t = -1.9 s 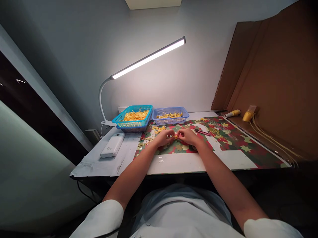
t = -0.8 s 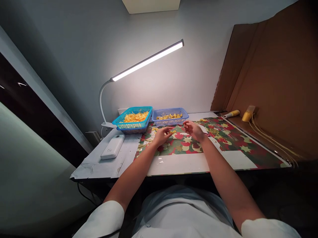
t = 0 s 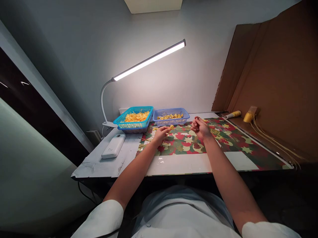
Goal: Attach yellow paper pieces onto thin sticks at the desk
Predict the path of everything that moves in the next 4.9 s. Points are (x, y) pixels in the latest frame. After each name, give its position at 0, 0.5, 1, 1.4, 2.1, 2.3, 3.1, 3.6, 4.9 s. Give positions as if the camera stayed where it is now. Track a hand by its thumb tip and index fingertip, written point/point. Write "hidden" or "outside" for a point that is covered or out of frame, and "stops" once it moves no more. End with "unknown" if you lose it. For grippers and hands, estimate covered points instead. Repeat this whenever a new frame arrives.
yellow paper flower on a thin stick: (171, 127) (173, 136) (176, 140) (176, 140) (177, 138) (177, 138) (196, 140) (185, 147) (185, 147)
small yellow paper petal: hidden hidden hidden hidden hidden (165, 131) (173, 127) (172, 127) (170, 129)
left hand: (171, 129)/(170, 129) (172, 136)/(173, 137) (174, 138)/(175, 139) (176, 141)/(177, 138) (165, 132)/(166, 131) (165, 132)/(167, 133) (173, 129)/(174, 128) (172, 128)/(170, 125) (168, 131)/(170, 127)
right hand: (194, 117)/(196, 119) (193, 119)/(194, 119) (197, 116)/(198, 116) (197, 115)/(196, 117) (187, 121)/(187, 121) (182, 125)/(183, 126) (184, 114)/(183, 112) (173, 128)/(174, 129) (172, 131)/(173, 133)

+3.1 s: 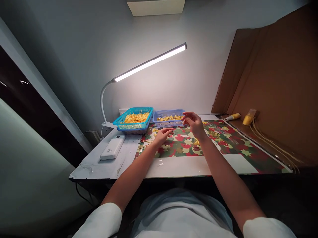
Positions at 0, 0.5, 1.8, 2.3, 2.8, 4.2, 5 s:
yellow paper flower on a thin stick: (196, 143) (185, 149) (185, 149) (185, 149) (185, 149) (178, 142) (177, 139)
small yellow paper petal: (172, 130) (171, 129) (170, 131) (172, 131) (172, 130) (187, 119) (176, 135)
left hand: (173, 131)/(174, 130) (172, 130)/(170, 127) (167, 133)/(170, 129) (172, 131)/(171, 131) (172, 130)/(171, 131) (181, 138)/(177, 136) (179, 143)/(176, 135)
right hand: (184, 116)/(183, 115) (173, 130)/(174, 131) (172, 133)/(172, 135) (172, 131)/(173, 133) (172, 131)/(173, 133) (187, 118)/(188, 120) (176, 135)/(177, 136)

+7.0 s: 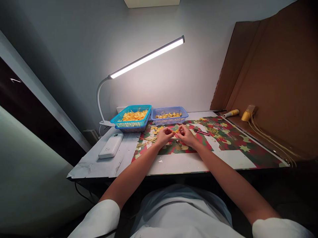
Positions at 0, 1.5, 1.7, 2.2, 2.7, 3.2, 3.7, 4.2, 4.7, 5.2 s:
left hand: (177, 134)/(172, 133) (173, 134)/(174, 135) (173, 135)/(174, 137) (175, 134)/(176, 138) (176, 136)/(177, 140) (175, 136)/(176, 138) (175, 138)/(176, 139) (178, 135)/(176, 135) (177, 137)/(177, 138) (177, 137)/(179, 137)
right hand: (176, 135)/(180, 132) (176, 135)/(176, 136) (176, 135)/(177, 138) (177, 135)/(178, 137) (178, 137)/(179, 139) (182, 135)/(180, 131) (180, 137)/(179, 139) (178, 133)/(178, 135) (184, 123)/(185, 125) (196, 115)/(198, 119)

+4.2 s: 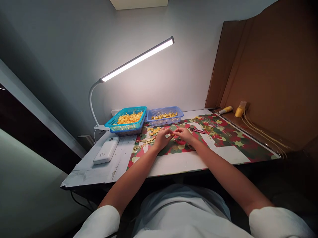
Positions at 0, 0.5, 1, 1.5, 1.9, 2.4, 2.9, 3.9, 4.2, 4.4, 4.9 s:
yellow paper flower on a thin stick: (173, 136) (175, 135) (175, 136) (172, 132) (169, 133) (173, 134) (180, 146) (177, 147) stops
small yellow paper petal: hidden hidden hidden hidden hidden hidden hidden hidden (161, 129) (163, 127) (171, 120)
left hand: (174, 135)/(173, 135) (174, 137)/(173, 138) (173, 137)/(175, 137) (170, 131)/(169, 131) (169, 129)/(171, 131) (171, 132)/(174, 132) (181, 147)/(180, 149) (156, 136)/(157, 136) (154, 135)/(155, 135) (154, 135)/(155, 135) (155, 133)/(155, 130)
right hand: (174, 133)/(174, 135) (179, 122)/(180, 125) (190, 114)/(193, 118) (188, 118)/(193, 122) (185, 121)/(191, 125) (188, 120)/(193, 125) (182, 122)/(187, 125) (164, 132)/(163, 133) (165, 132)/(164, 134) (165, 132)/(164, 131) (173, 123)/(172, 124)

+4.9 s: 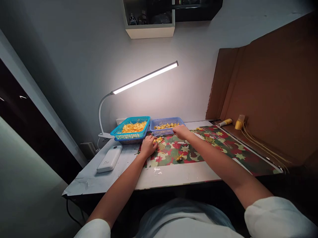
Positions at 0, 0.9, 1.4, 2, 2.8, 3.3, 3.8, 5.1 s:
small yellow paper petal: (173, 130) (176, 137) (175, 138) (175, 139) (175, 138) stops
left hand: (158, 143)/(158, 140) (174, 137)/(173, 142) (173, 137)/(174, 142) (175, 138)/(173, 142) (174, 135)/(172, 138) (175, 136)/(173, 139) (176, 138)/(173, 141) (178, 139)/(178, 140)
right hand: (175, 133)/(174, 135) (181, 138)/(178, 138) (175, 139)/(177, 140) (174, 140)/(178, 140) (176, 139)/(178, 137) (176, 138)/(179, 137) stops

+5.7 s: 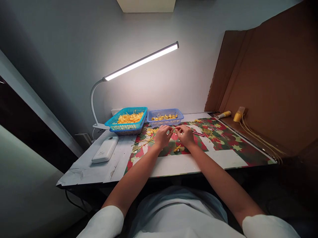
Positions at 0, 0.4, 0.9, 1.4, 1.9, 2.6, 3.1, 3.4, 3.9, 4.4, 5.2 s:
yellow paper flower on a thin stick: (177, 149) (177, 149) (177, 149) (177, 149) (177, 149) (177, 151) (181, 148) (181, 133) (178, 132) (178, 137) (178, 138)
left hand: (173, 130)/(173, 132) (173, 131)/(173, 132) (174, 131)/(174, 132) (173, 130)/(173, 131) (174, 131)/(174, 131) (181, 152)/(172, 154) (179, 151)/(173, 150) (180, 145)/(173, 147) (180, 133)/(176, 132) (178, 137)/(176, 137) (179, 140)/(175, 140)
right hand: (177, 130)/(175, 130) (177, 130)/(175, 132) (177, 130)/(175, 132) (176, 131)/(174, 131) (176, 131)/(175, 133) (178, 135)/(180, 138) (179, 146)/(180, 147) (179, 131)/(179, 133) (179, 129)/(179, 131) (179, 133)/(179, 135) (179, 138)/(181, 140)

